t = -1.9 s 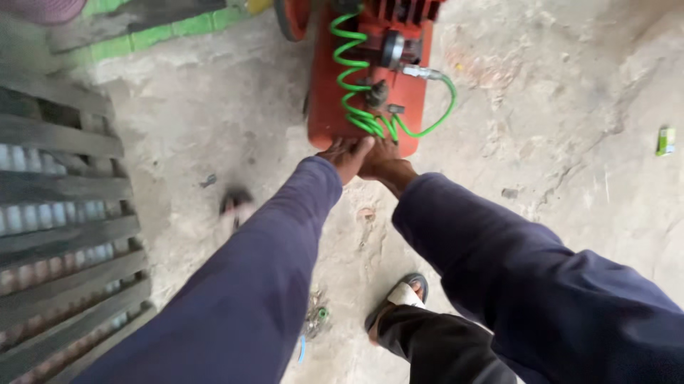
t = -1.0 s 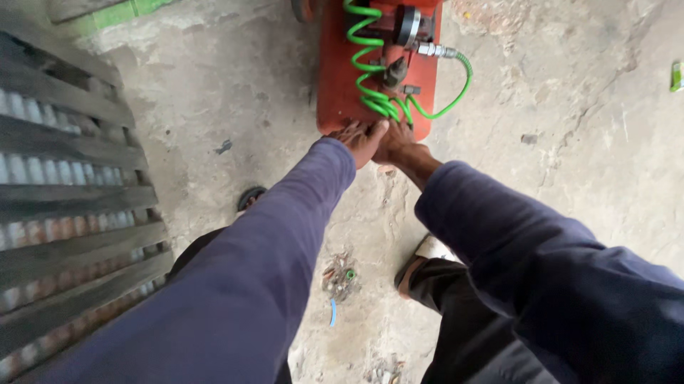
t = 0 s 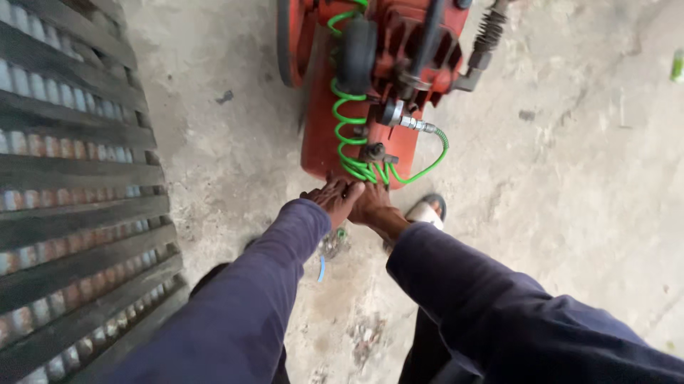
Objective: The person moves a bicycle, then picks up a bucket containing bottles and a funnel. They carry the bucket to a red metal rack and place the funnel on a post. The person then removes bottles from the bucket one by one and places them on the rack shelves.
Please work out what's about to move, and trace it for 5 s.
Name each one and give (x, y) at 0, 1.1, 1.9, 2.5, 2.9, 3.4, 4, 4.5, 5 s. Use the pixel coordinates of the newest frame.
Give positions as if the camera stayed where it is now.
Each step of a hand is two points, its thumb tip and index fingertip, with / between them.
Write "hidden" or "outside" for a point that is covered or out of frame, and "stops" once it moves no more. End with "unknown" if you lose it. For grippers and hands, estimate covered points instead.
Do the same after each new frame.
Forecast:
red air compressor: (376, 69) (355, 191) (380, 216) (340, 257) (338, 261) (340, 261) (332, 260) stops
left hand: (361, 187)/(355, 179) (322, 378)/(317, 348) outside outside outside outside outside outside unknown
right hand: (346, 201)/(345, 176) (317, 355)/(318, 331) outside outside outside outside outside outside unknown

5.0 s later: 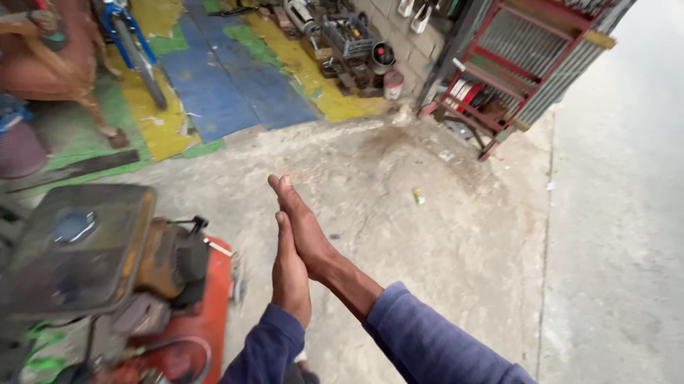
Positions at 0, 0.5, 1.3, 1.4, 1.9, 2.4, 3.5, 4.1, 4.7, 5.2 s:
left hand: (279, 218)/(288, 212) (275, 82)/(287, 87) outside outside outside outside outside outside outside outside
right hand: (291, 184)/(275, 180) (290, 63)/(278, 69) outside outside outside outside outside outside outside outside

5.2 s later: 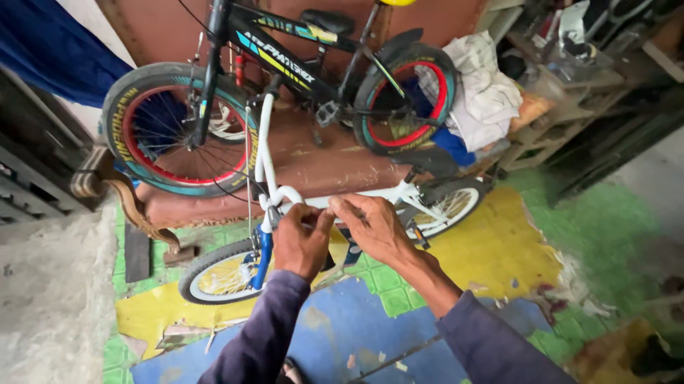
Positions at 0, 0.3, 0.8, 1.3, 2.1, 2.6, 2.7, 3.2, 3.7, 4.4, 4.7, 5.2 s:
white bicycle with blue fork: (326, 208) (326, 208) (326, 208) (332, 221) (325, 225) (329, 231) (330, 233) (333, 231) (325, 240) (332, 242) (330, 241) (323, 249)
left hand: (329, 211)/(317, 217) (324, 199)/(312, 204) (330, 194)/(319, 194) (333, 184)/(311, 181) (324, 201)/(305, 195) (322, 218)/(302, 215) (321, 220)/(304, 218) (327, 219)/(309, 215) (323, 217)/(309, 214) (323, 230)/(307, 222) (324, 239)/(306, 232) (293, 268)/(273, 261)
right hand: (335, 204)/(330, 204) (328, 193)/(327, 198) (333, 185)/(325, 193) (360, 156)/(353, 162) (368, 154)/(363, 156) (372, 161)/(367, 162) (373, 163)/(368, 163) (394, 171)/(392, 166) (404, 175)/(401, 164) (424, 192)/(417, 177) (424, 196)/(417, 186) (411, 207)/(404, 201)

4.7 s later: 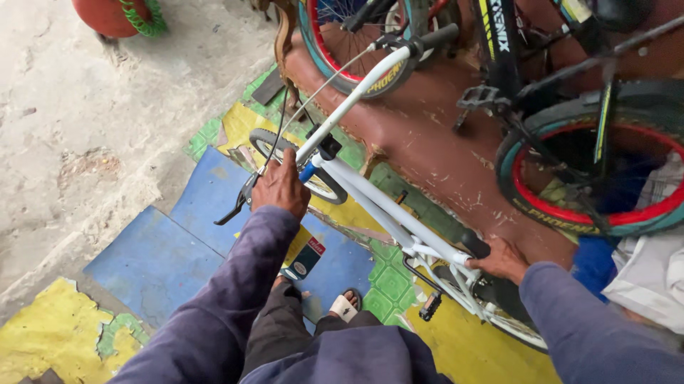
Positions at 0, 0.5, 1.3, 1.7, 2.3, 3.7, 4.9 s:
white bicycle with blue fork: (379, 211) (346, 204) (263, 153) (224, 128) (227, 117) (265, 107) (307, 125)
left hand: (298, 184)/(292, 163) (251, 175)/(246, 155) (163, 117)/(158, 100) (127, 80)/(123, 69) (131, 62)/(130, 48) (204, 58)/(202, 40) (271, 109)/(261, 76)
right hand: (470, 266)/(478, 251) (446, 258)/(449, 247) (368, 219)/(376, 211) (342, 196)/(351, 189) (345, 186)/(361, 170) (374, 167)/(397, 143) (395, 172)/(413, 153)

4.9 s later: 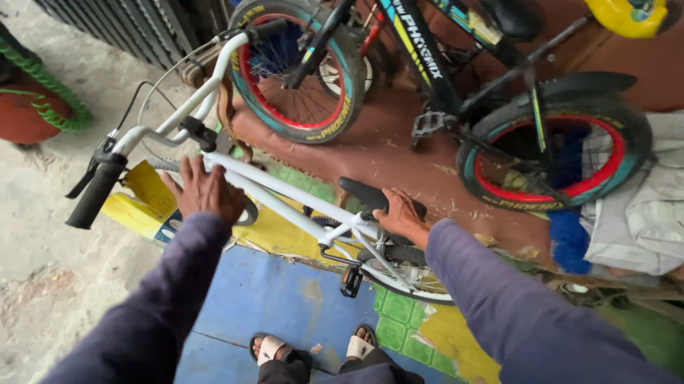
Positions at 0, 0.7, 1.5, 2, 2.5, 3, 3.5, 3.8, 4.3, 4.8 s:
white bicycle with blue fork: (283, 203) (303, 212) (332, 222) (332, 222) hidden hidden hidden hidden hidden hidden
left hand: (241, 195)/(221, 166) (307, 217)/(291, 198) (444, 266)/(438, 247) outside outside outside outside outside outside outside
right hand: (375, 213)/(385, 189) (390, 215)/(398, 196) (452, 276)/(463, 269) outside outside outside outside outside outside outside

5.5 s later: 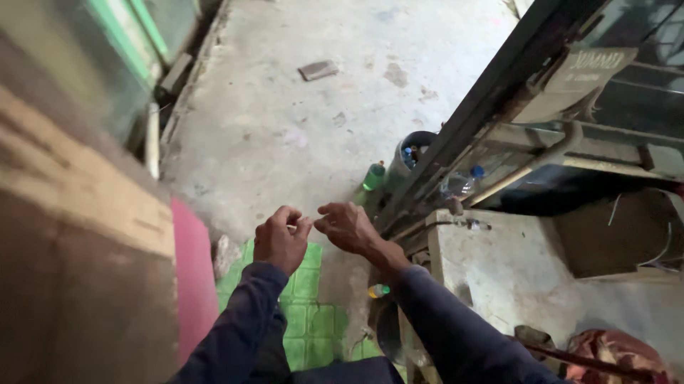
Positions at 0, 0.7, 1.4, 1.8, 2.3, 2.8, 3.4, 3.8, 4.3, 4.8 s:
glass bottle of green liquid: (373, 178) (373, 178) (373, 178) (373, 178) (373, 178) (380, 177) (383, 180) (386, 180) (390, 179) (395, 180)
left hand: (309, 220)/(298, 218) (333, 80)/(328, 79) (368, 55)/(365, 56) (375, 74)/(375, 74) (374, 132)/(376, 131) (374, 159)/(381, 154) (372, 166)/(382, 160) (374, 166)/(385, 159) (380, 163)/(394, 158) (386, 161)/(404, 158)
right hand: (318, 225)/(323, 213) (333, 97)/(340, 96) (360, 77)/(364, 86) (368, 90)/(373, 95) (372, 144)/(380, 149) (370, 164)/(385, 168) (373, 165)/(384, 167) (375, 165)/(387, 167) (380, 159)/(393, 164) (387, 155)/(401, 161)

